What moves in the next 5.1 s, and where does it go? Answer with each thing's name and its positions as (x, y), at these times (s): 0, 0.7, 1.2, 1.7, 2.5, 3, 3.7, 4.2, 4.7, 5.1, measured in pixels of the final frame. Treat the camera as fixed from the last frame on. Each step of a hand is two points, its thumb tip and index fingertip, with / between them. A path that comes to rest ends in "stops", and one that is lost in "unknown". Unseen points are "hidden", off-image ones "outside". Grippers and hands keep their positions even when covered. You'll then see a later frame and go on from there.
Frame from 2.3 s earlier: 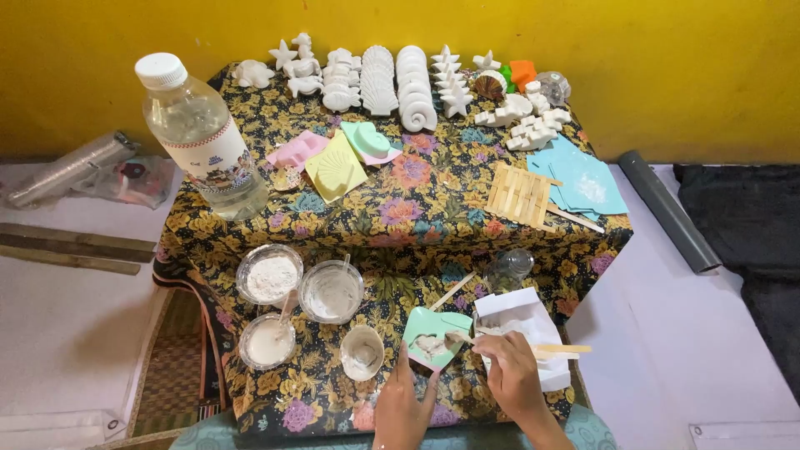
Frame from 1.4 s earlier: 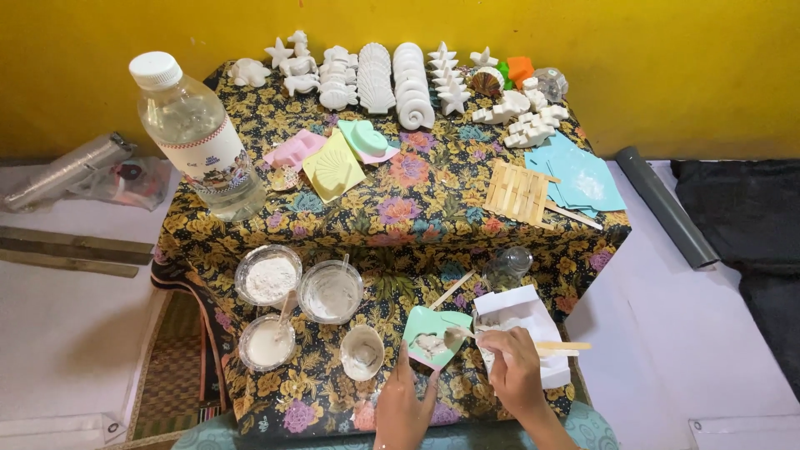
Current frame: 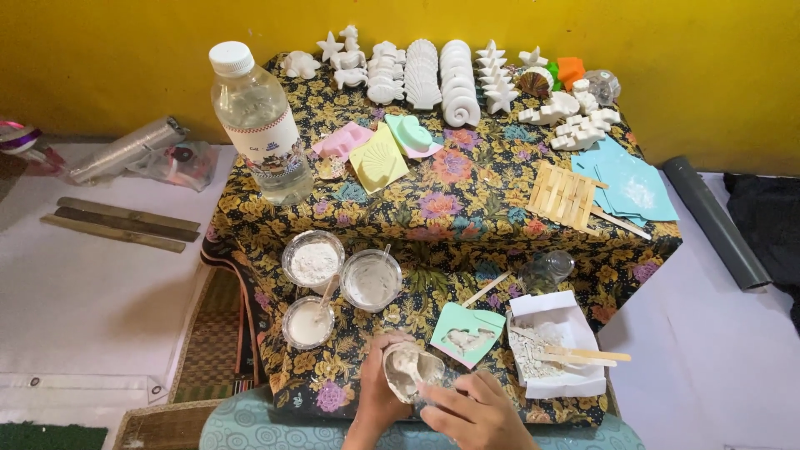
small plastic mixing cup with plaster residue: (411, 371) (427, 374) (438, 354) (388, 339) (385, 347) stops
small metal spoon: (416, 378) (433, 385) (455, 369) (498, 341) (495, 338) (476, 354) (477, 352) (472, 342) (492, 322) (486, 323)
wooden craft stick: (326, 295) (326, 295) (326, 295) (326, 295) (326, 295) (326, 295) (315, 326) (349, 321) (526, 344) (502, 339)
left hand: (427, 376)/(404, 341) (430, 364)/(411, 339) (436, 349)/(418, 322) (411, 351)/(364, 313) (479, 364)/(443, 326) (482, 350)/(494, 339) (474, 350)/(480, 343) (471, 340)/(474, 334) (488, 316)/(497, 305) (481, 315)/(498, 309)
right hand: (421, 438)/(425, 413) (449, 411)/(439, 414) (490, 377)/(475, 375) (542, 352)/(524, 345) (529, 357)/(510, 349) (470, 376)/(473, 351) (306, 327)/(314, 333) (357, 320)/(357, 322) (534, 352)/(532, 349) (518, 350)/(506, 342)

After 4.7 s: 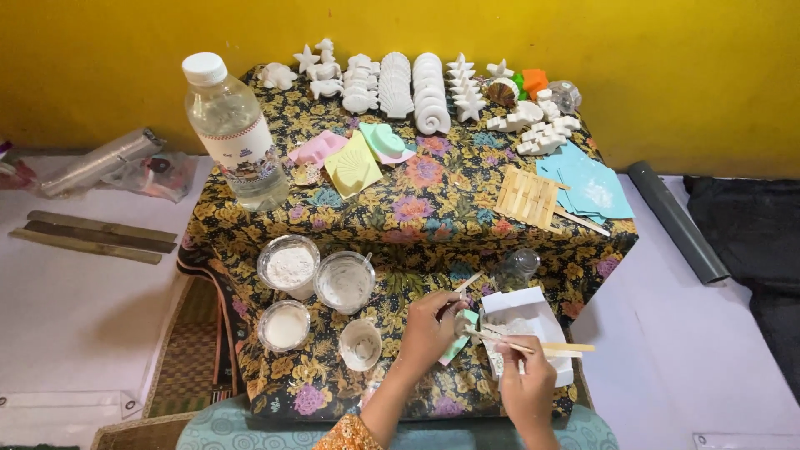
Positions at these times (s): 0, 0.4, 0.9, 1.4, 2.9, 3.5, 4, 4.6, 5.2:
mint green silicone mold: (460, 336) (460, 336) (460, 336) (460, 336) (460, 336) (460, 336) (419, 342) (426, 340) (426, 334)
small metal spoon: (465, 319) (461, 320) (446, 308) (421, 324) hidden (330, 319) stops
wooden craft stick: (498, 339) (477, 336) (480, 331) (474, 328) (291, 319) (309, 333) stops
left hand: (459, 311)/(467, 301) (453, 311)/(468, 304) (441, 306)/(448, 300) (407, 328)/(411, 320) (342, 390)/(333, 388) (416, 356)/(399, 331) (414, 371)/(407, 373) (417, 357)/(411, 350) (418, 356)/(426, 355)
right hand: (503, 344)/(501, 342) (490, 344)/(478, 337) (497, 339)/(488, 333) (489, 331)/(484, 328) (281, 321)/(281, 315) (451, 373)/(464, 362) (449, 354)/(446, 342) (449, 351)/(446, 345) (448, 351)/(452, 339)

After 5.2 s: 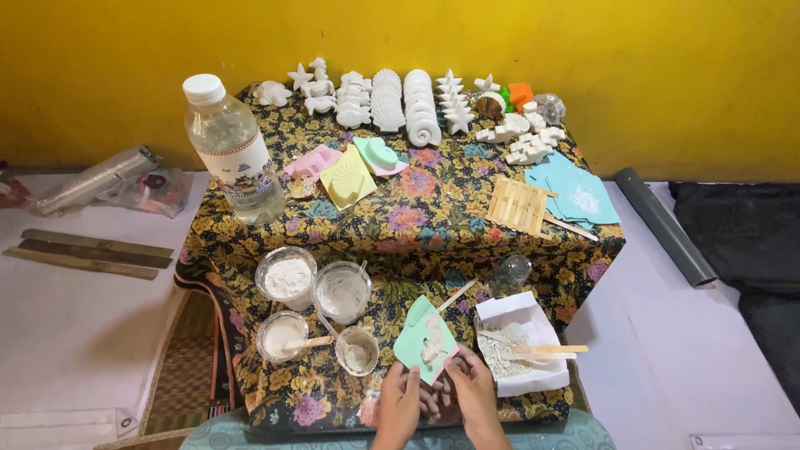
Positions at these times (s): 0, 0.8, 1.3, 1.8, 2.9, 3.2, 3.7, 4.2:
wooden craft stick: (310, 342) (310, 342) (304, 345) (325, 332) (447, 366) (450, 369) (459, 362) (457, 354)
left hand: (418, 362)/(426, 361) (408, 384)/(410, 378) unknown
right hand: (447, 357)/(451, 345) (353, 360)/(360, 319) (310, 355)/(304, 351) (360, 345)/(348, 339) (462, 404)/(452, 388) (474, 397)/(463, 384) (489, 372)/(475, 368) (482, 353)/(470, 353)

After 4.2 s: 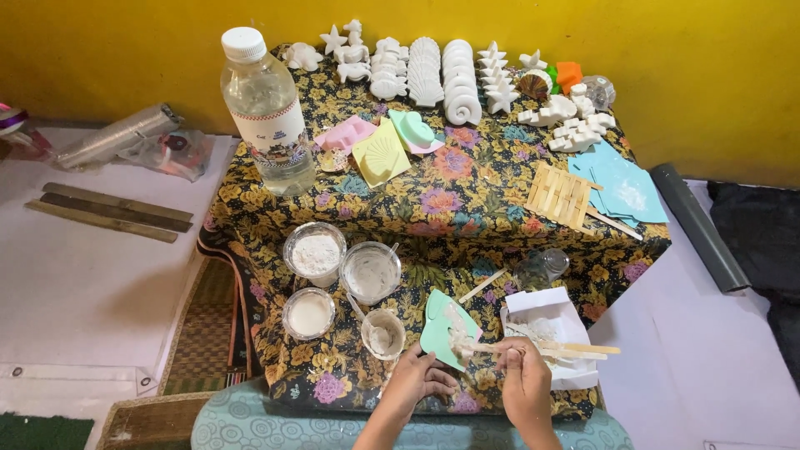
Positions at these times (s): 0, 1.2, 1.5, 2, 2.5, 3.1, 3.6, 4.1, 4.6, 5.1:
wooden craft stick: (482, 347) (475, 334) (475, 335) (475, 333) (488, 334) (490, 324) (488, 324) (492, 329) stops
right hand: (510, 349)/(496, 348) (498, 334)/(489, 332) (499, 336)/(490, 332) (496, 336)/(487, 332) (514, 335)/(505, 332) (528, 324)/(513, 325) (523, 318)/(509, 321) (524, 320)/(510, 324) (524, 322)/(512, 325) (515, 324)/(506, 327)

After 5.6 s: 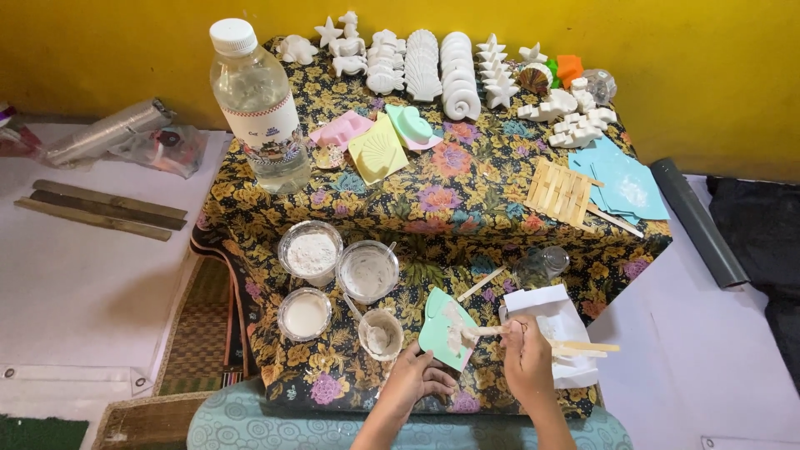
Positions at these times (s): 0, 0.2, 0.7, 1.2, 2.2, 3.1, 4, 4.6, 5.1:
small plastic mixing cup with plaster residue: (380, 335) (380, 335) (380, 335) (380, 335) (380, 335) (373, 328) (351, 327) stops
wooden craft stick: (489, 331) (488, 333) (488, 330) (343, 308) (325, 337) stops
left hand: (430, 350)/(416, 343) (430, 351)/(419, 342) (431, 350)/(423, 341) (434, 357)/(411, 342) (435, 332)/(421, 310) (383, 351)/(352, 331) (413, 346)/(408, 329) (429, 369)/(431, 339) (431, 358)/(434, 341)
right hand: (513, 327)/(505, 327) (515, 329)/(506, 328) (518, 322)/(507, 324) (363, 317)/(356, 318) (475, 341)/(472, 342) (468, 351)/(478, 324) (469, 335)/(466, 319) (484, 346)/(488, 324) (486, 348)/(491, 328)

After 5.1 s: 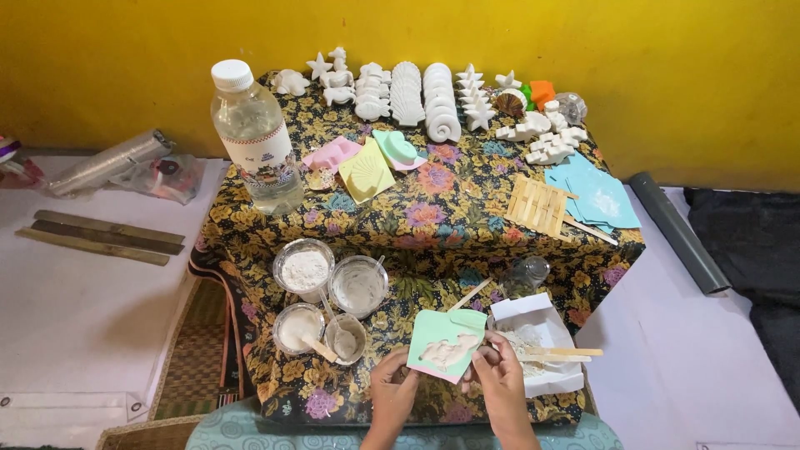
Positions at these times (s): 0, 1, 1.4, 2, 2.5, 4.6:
mint green silicone mold: (446, 344) (430, 344) (430, 344) (425, 342) (422, 341) (430, 337)
wooden craft stick: (320, 347) (321, 345) (360, 321) (446, 338) (441, 338) (332, 323)
left hand: (422, 364)/(424, 348) (399, 377)/(396, 364) (398, 377)/(393, 358) (405, 366)/(395, 346) (400, 362)/(395, 347) unknown
right hand: (474, 352)/(479, 333) (320, 355)/(316, 338) (371, 324)/(362, 320) (459, 331)/(449, 335) (450, 331)/(440, 337) (360, 327)/(360, 322)

